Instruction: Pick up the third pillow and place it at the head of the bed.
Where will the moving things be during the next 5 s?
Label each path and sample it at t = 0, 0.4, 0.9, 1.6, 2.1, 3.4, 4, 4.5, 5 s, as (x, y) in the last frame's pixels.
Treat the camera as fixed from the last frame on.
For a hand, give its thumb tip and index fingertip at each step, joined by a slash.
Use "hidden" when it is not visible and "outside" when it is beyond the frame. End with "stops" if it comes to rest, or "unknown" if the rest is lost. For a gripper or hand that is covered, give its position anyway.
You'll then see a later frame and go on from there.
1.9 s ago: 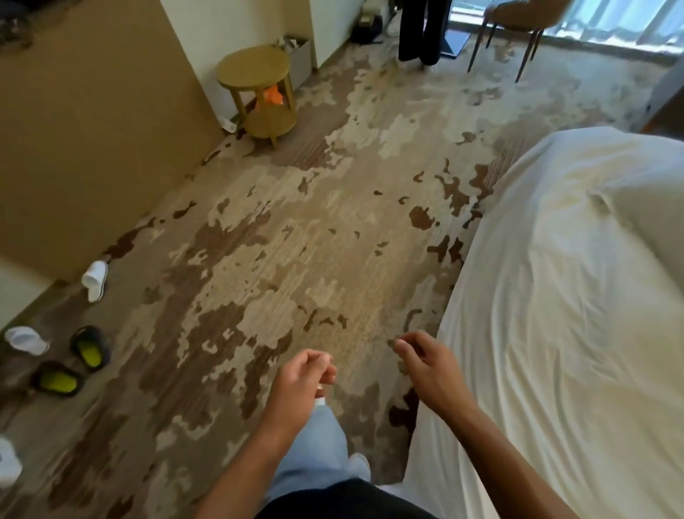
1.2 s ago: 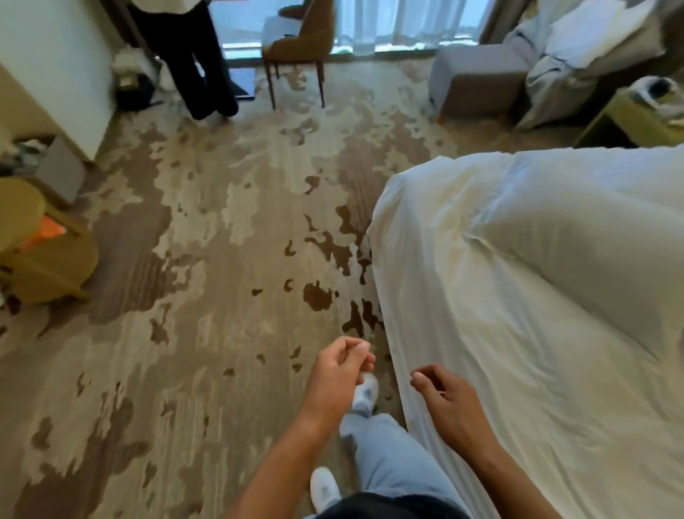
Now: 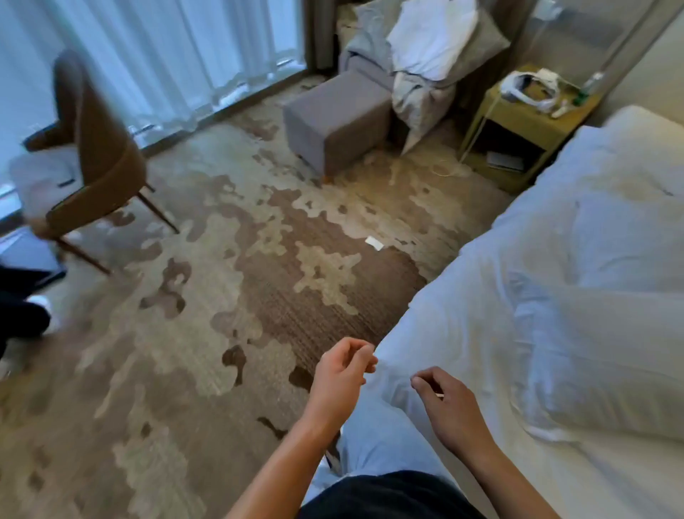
large white pillow: (631, 242) (631, 242) (631, 242) (631, 242) (631, 242) outside outside outside outside
left hand: (367, 349)/(375, 355) (385, 195)/(392, 200) (448, 136)/(451, 142) (605, 116)/(603, 121) (665, 126)/(660, 131) (681, 212)/(669, 217) outside outside outside
right hand: (414, 379)/(409, 387) (414, 242)/(410, 245) (485, 143)/(479, 146) (586, 163)/(581, 162) (670, 170)/(666, 178) (666, 214)/outside outside outside outside

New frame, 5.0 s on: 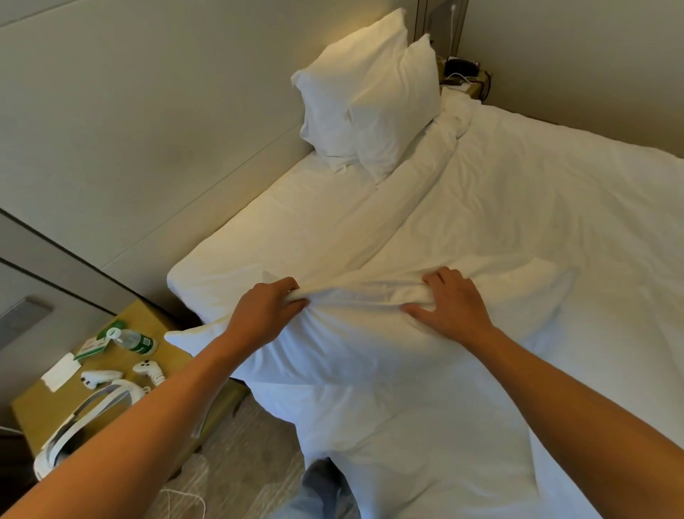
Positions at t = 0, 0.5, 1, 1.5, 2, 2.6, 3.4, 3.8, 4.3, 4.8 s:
large white pillow: (374, 324) (379, 330) (380, 330) (329, 283) (286, 301) (290, 291) (312, 269) (312, 275) (305, 270) (297, 238)
left hand: (305, 299)/(294, 301) (316, 288)/(316, 284) (310, 284)/(310, 291) (216, 211)/(222, 215) (218, 240)/(221, 244) (236, 218)/(238, 222) (252, 213)/(250, 228) (255, 222)/(250, 233) (242, 209)/(236, 223) (217, 163)/(216, 180)
right hand: (404, 305)/(429, 286) (428, 298)/(449, 294) (452, 272)/(474, 290) (388, 159)/(412, 183) (349, 228)/(367, 248) (372, 216)/(379, 225) (378, 186)/(384, 200) (379, 201)/(384, 211) (381, 189)/(378, 199) (373, 132)/(373, 151)

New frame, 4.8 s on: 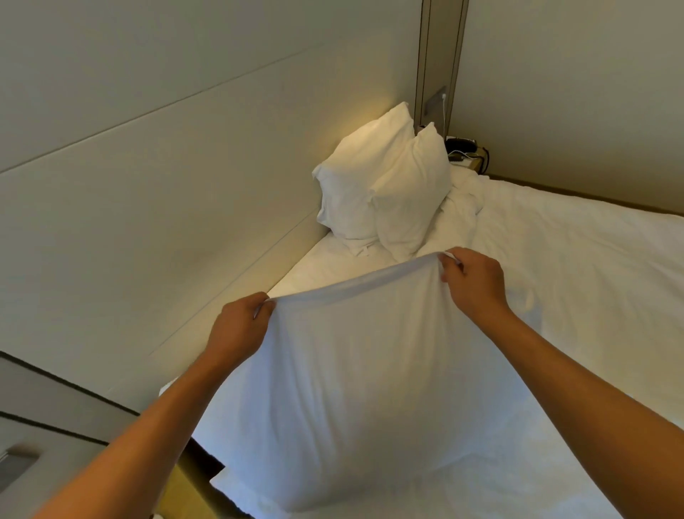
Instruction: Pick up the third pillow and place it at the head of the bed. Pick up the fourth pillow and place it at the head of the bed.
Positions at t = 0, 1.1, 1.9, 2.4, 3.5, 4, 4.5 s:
large white pillow: (363, 380) (226, 248) (240, 233) (254, 227) (218, 212) (215, 229) (247, 268)
left hand: (268, 300)/(267, 321) (222, 256)/(228, 264) (228, 248)/(235, 255) (236, 242)/(244, 248) (217, 232)/(209, 224) (236, 276)/(234, 254) (272, 278)/(269, 266)
right hand: (446, 253)/(445, 272) (334, 228)/(337, 239) (339, 212)/(342, 224) (344, 188)/(346, 200) (267, 198)/(271, 188) (271, 261)/(284, 242) (312, 292)/(325, 276)

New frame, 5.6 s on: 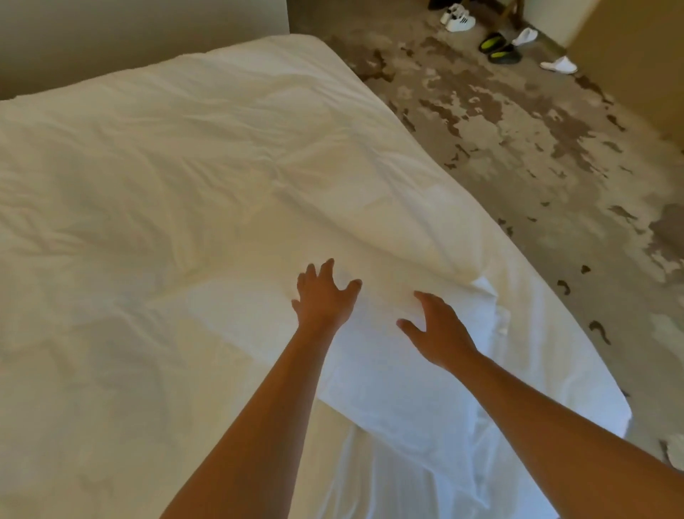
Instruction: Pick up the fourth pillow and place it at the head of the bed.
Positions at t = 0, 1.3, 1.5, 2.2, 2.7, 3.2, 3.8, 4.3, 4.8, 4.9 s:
smaller white pillow: (358, 337) (312, 442) outside outside outside outside outside outside hidden hidden
left hand: (357, 279)/(328, 260) (269, 425)/(268, 323) outside/(144, 438) unknown
right hand: (400, 320)/(418, 293) (289, 441)/(322, 434) outside/(246, 507) unknown

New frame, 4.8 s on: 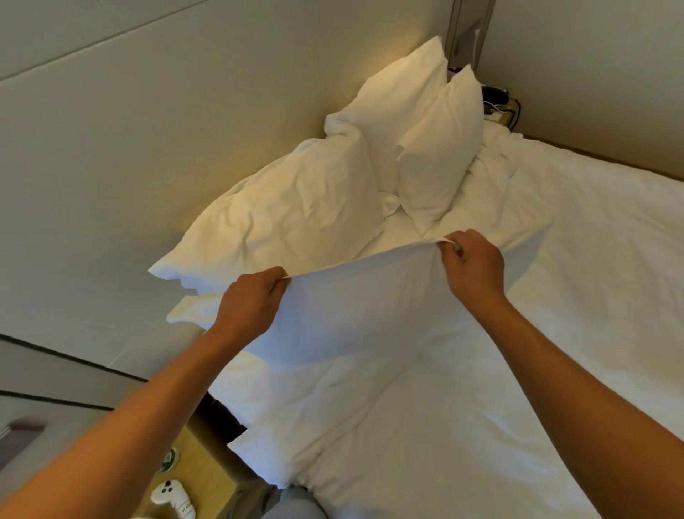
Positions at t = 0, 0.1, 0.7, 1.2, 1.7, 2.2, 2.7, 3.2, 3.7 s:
smaller white pillow: (363, 300) (358, 292) (328, 264) (351, 268) (344, 278) (330, 257) (334, 265) (322, 241) (316, 245)
left hand: (284, 277)/(285, 288) (287, 279)/(287, 291) (274, 239)/(277, 253) (308, 273)/(308, 285) (299, 262)/(301, 274) (324, 288)/(314, 262) (320, 310)/(327, 274) (309, 280)/(313, 248) (295, 284)/(291, 250)
right hand: (449, 240)/(447, 252) (441, 232)/(440, 243) (375, 171)/(380, 179) (402, 210)/(405, 217) (391, 197)/(396, 206) (366, 261)/(379, 246) (350, 272)/(381, 263) (334, 248)/(362, 242) (336, 274)/(351, 258)

